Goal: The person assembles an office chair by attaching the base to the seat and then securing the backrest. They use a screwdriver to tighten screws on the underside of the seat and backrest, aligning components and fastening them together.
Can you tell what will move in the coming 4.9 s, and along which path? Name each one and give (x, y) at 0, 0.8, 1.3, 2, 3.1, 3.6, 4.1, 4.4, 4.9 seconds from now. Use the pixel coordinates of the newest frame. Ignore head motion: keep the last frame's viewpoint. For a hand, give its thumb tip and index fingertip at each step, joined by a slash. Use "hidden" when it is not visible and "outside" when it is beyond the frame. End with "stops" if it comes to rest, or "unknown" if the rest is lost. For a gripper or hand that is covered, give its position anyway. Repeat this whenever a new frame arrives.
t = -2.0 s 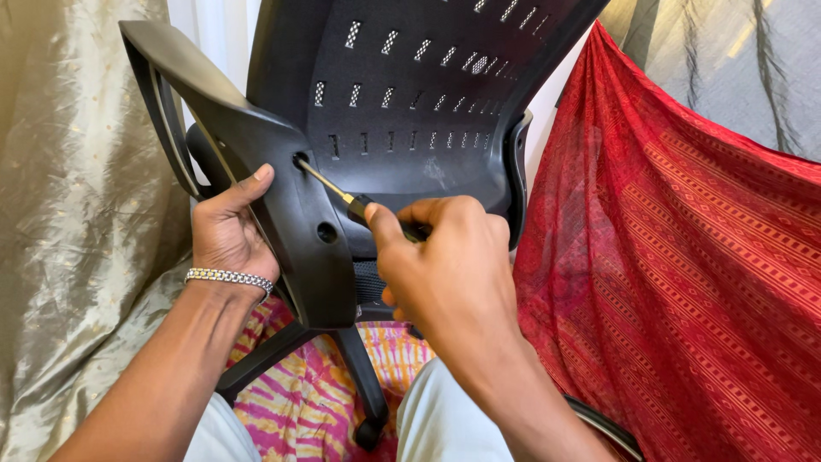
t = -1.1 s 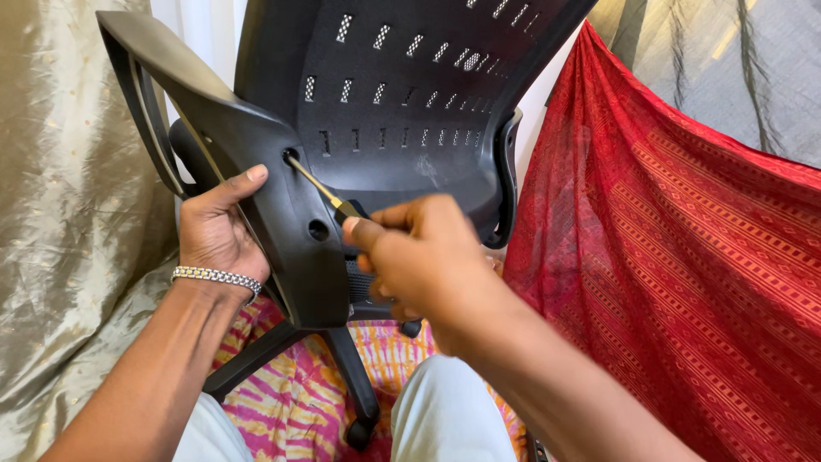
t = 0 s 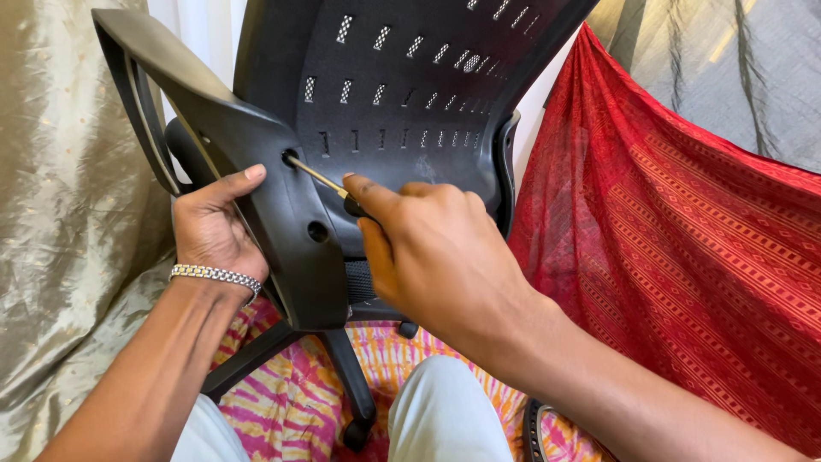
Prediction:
black-handled screwdriver: (351, 201) (363, 199) (364, 193) (394, 215) (466, 218) (470, 230) (493, 249) (523, 263) (553, 251)
black office chair: (395, 171) (399, 170) (397, 166) (371, 172) (369, 183) (304, 187) (285, 183) (301, 172) (335, 173)
left hand: (258, 172)/(271, 153) (263, 169)/(269, 152) (262, 168)/(270, 149) (99, 171)/(151, 170) (370, 287)/(378, 221) (182, 233)/(188, 205) (310, 235)/(306, 265) (318, 202)/(334, 261) (391, 204)/(401, 257)
right hand: (368, 222)/(356, 179) (378, 194)/(384, 205) (389, 183)/(374, 196) (401, 219)/(381, 211) (419, 201)/(422, 205) (416, 218)/(420, 217) (430, 234)/(432, 227) (472, 238)/(477, 235) (508, 221)/(514, 223)

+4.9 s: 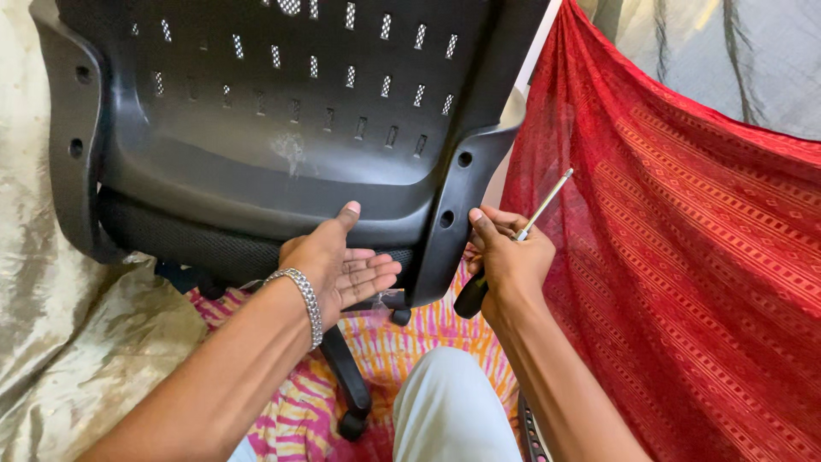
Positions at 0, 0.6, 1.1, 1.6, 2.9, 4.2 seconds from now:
black-handled screwdriver: (518, 239) (526, 250) (504, 252) (500, 241) (492, 296) (500, 284)
black office chair: (289, 173) (300, 182) (318, 173) (318, 182) (342, 204) (339, 186)
small metal screw: hidden (477, 222) (450, 234) (458, 238) (466, 233) (470, 228)
left hand: (353, 200)/(368, 251) (453, 220)/(443, 190) (460, 285)/(440, 216) (454, 299)/(445, 210) (467, 290)/(460, 205) (423, 231)/(475, 175)
right hand: (473, 211)/(480, 213) (482, 228)/(486, 222) (462, 237)/(467, 238) (466, 233)/(475, 233) (486, 303)/(496, 282) (494, 315)/(506, 279)

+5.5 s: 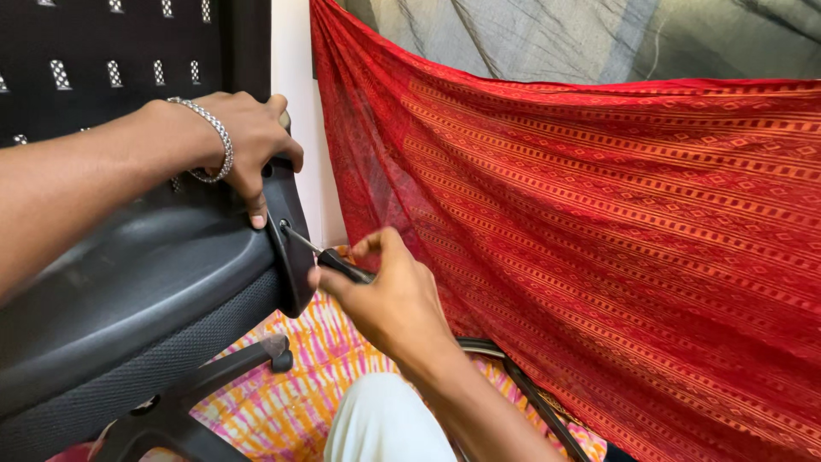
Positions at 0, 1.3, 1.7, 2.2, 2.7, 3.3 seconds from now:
black-handled screwdriver: (328, 258) (331, 263) (327, 270) (337, 300) (338, 271) (362, 311)
black office chair: (115, 225) (109, 229) (107, 227) (89, 251) (70, 243) (91, 238)
left hand: (249, 228)/(297, 166) (251, 225)/(296, 161) (247, 225)/(294, 161) (245, 232)/(305, 157) (282, 277)/(285, 191) (287, 356)/(302, 337)
right hand: (337, 264)/(361, 254) (336, 282)/(349, 257) (333, 264)/(330, 294) (315, 312)/(331, 334) (317, 279)/(336, 301) (333, 313)/(333, 332)

